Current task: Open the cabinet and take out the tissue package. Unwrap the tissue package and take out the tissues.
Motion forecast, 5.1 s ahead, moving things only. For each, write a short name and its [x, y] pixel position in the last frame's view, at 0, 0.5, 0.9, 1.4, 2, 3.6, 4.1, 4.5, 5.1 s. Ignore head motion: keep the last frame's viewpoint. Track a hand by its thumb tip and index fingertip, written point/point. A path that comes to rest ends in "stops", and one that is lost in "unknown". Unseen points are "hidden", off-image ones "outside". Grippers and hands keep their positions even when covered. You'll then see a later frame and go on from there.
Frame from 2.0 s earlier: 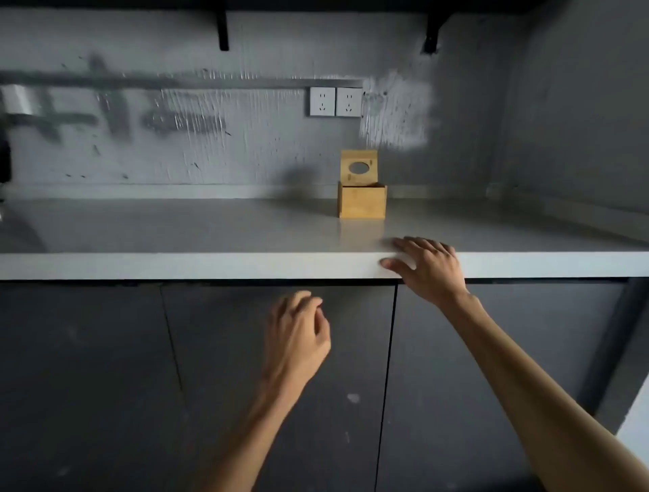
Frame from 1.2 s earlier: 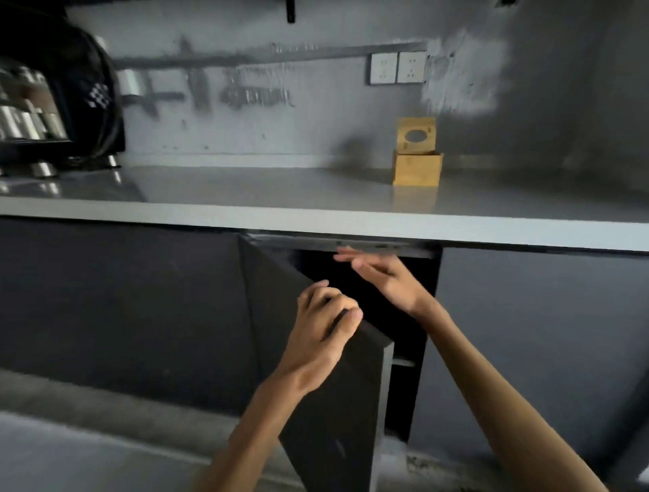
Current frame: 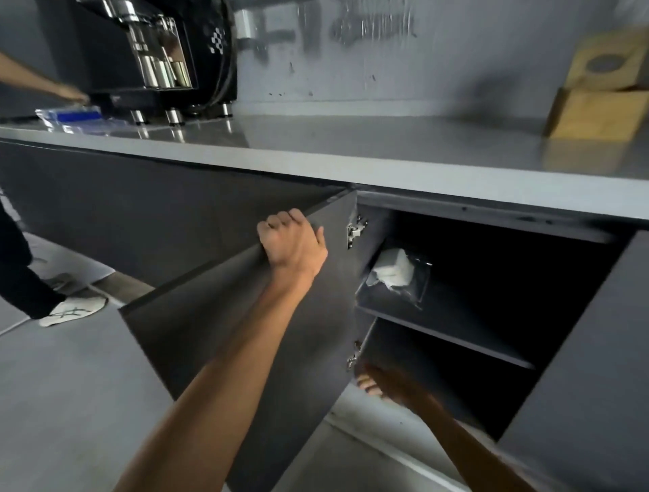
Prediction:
dark gray cabinet door: [259, 340] [257, 325] [266, 304] [259, 302] [250, 322] [411, 272] [411, 272] hidden hidden
clear plastic bag: [402, 275] [402, 275] [402, 275] [388, 266] [408, 339] hidden outside outside outside
stack of white tissues: [393, 267] [393, 267] [393, 267] [385, 267] [398, 323] outside outside outside outside
left hand: [319, 232]/[291, 228] [314, 221]/[287, 217] [309, 220]/[287, 216] [304, 225]/[288, 217] [302, 232]/[292, 225] [622, 169]/[616, 224] unknown
right hand: [356, 365]/[358, 384] [438, 288]/[436, 298] [413, 256]/[420, 266] [387, 252]/[390, 262] [407, 335]/[405, 340] unknown

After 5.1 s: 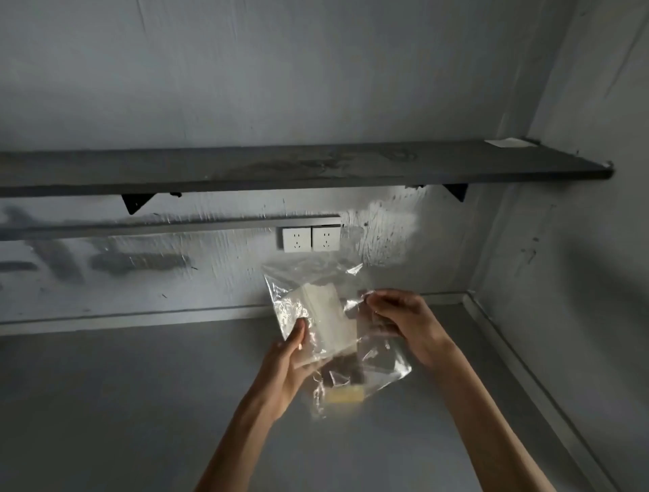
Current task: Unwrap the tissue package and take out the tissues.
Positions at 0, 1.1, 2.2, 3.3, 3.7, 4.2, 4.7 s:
clear plastic bag: [335, 333] [386, 423] [390, 454] [390, 466] [372, 450] [391, 416] [392, 396]
stack of white tissues: [318, 322] [387, 421] [415, 446] [407, 461] [406, 463] [408, 436] [398, 430]
left hand: [310, 321]/[320, 320] [388, 449]/[399, 446] [312, 436]/[316, 446] outside [319, 447]/[324, 447] [330, 387]/[337, 388] [346, 370]/[346, 361]
right hand: [370, 302]/[361, 300] [392, 459]/[381, 446] [472, 489]/[468, 472] [361, 415]/[358, 404] [407, 418]/[406, 411] [451, 422]/[457, 411] [443, 380]/[442, 370]

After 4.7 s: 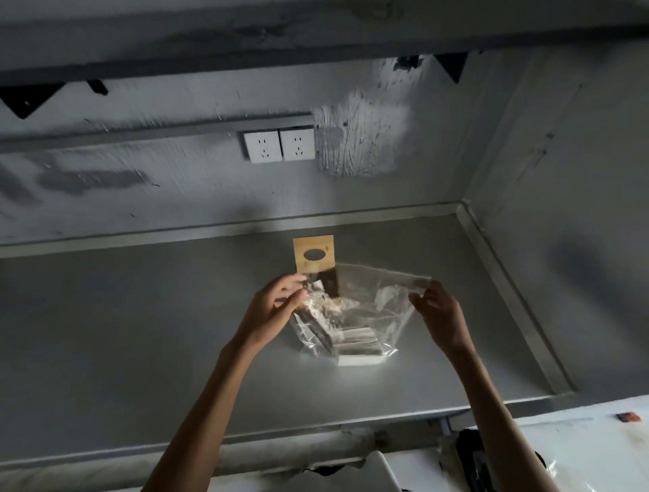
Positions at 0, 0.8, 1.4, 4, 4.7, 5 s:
clear plastic bag: [355, 314] [343, 314] [342, 315] [400, 329] [386, 341] [387, 340]
stack of white tissues: [358, 346] [354, 350] [349, 353] [347, 354] [366, 328] [356, 330]
left hand: [305, 292]/[307, 282] [335, 267]/[335, 279] [334, 267]/[330, 274] [272, 274]/[275, 279] [308, 292]/[334, 294] [321, 310]/[320, 302]
right hand: [411, 297]/[412, 288] [369, 284]/[352, 271] [352, 313]/[343, 287] [345, 366]/[346, 342] [365, 321]/[353, 317] [354, 324]/[347, 311]

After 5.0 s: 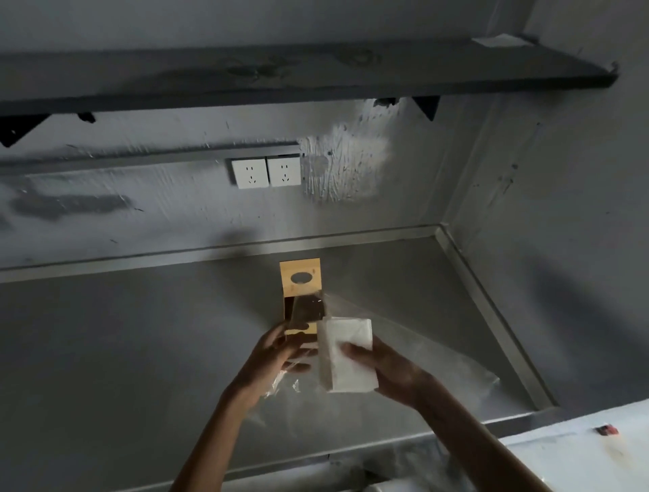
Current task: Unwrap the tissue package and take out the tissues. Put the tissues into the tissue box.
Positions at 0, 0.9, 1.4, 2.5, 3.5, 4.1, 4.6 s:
clear plastic bag: [375, 363] [198, 355] [195, 379] stops
stack of white tissues: [347, 354] [320, 352] [313, 378] [392, 364] [382, 356] [379, 362] [386, 371]
wooden tissue box with hinged lid: [302, 300] [302, 300] [302, 300] [302, 300] [307, 344] [309, 367] [309, 367]
left hand: [310, 335]/[309, 327] [191, 403]/[195, 404] [248, 374]/[246, 379] [380, 368]/[356, 347] [297, 364]/[296, 362] [355, 358]/[356, 356] [377, 368]/[361, 366]
right hand: [344, 348]/[336, 335] [322, 342]/[324, 329] [314, 369]/[323, 353] [396, 361]/[405, 374] [327, 331]/[317, 337] [401, 352]/[396, 345] [395, 371]/[399, 362]

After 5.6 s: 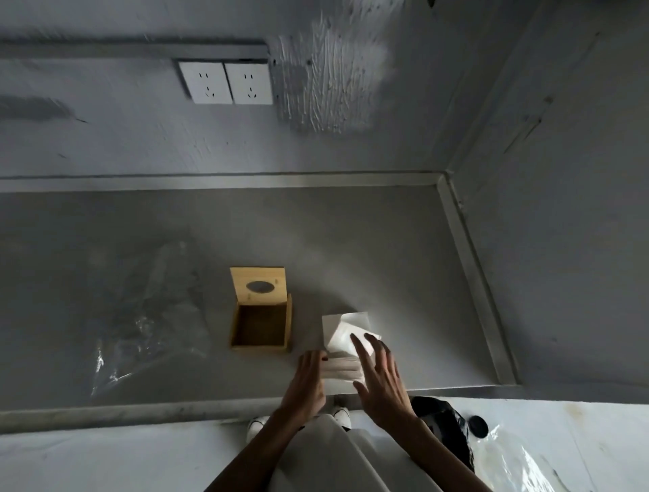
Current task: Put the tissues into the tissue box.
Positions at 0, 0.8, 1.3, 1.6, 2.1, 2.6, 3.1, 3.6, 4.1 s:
stack of white tissues: [342, 368] [328, 371] [318, 341] [254, 323] [259, 328] [258, 330] [257, 331] [251, 333] [263, 334]
left hand: [317, 384]/[326, 356] [317, 391]/[329, 356] [253, 367]/[263, 356] [228, 331]/[233, 320] [231, 340]/[238, 323] [230, 343]/[239, 320] [227, 341]/[230, 317] [228, 342]/[234, 316] [258, 342]/[252, 313]
right hand: [354, 384]/[356, 337] [347, 411]/[332, 371] [325, 342]/[320, 314] [252, 316]/[244, 289] [255, 318]/[255, 308] [253, 324]/[256, 322] [248, 323]/[250, 312] [243, 335]/[232, 325] [262, 324]/[255, 313]

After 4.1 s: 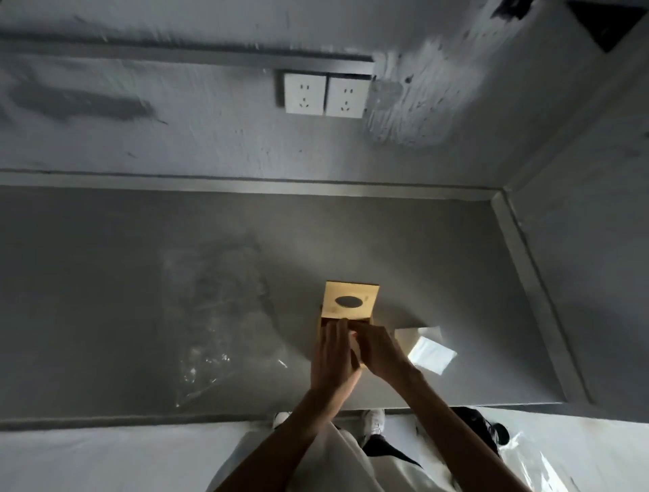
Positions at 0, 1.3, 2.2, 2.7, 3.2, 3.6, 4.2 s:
stack of white tissues: [425, 349] [424, 349] [442, 351] [441, 347] [432, 346] [459, 365] [378, 334]
left hand: [355, 357]/[348, 328] [403, 349]/[402, 347] [429, 356]/[423, 339] [422, 358]/[422, 333] [421, 353]/[418, 335] [440, 359]/[435, 356] [323, 345]/[325, 329]
right hand: [358, 340]/[347, 327] [443, 358]/[443, 333] [456, 367]/[457, 330] [457, 361]/[458, 341] [447, 355]/[438, 334] [458, 362]/[440, 336] [382, 324]/[372, 306]

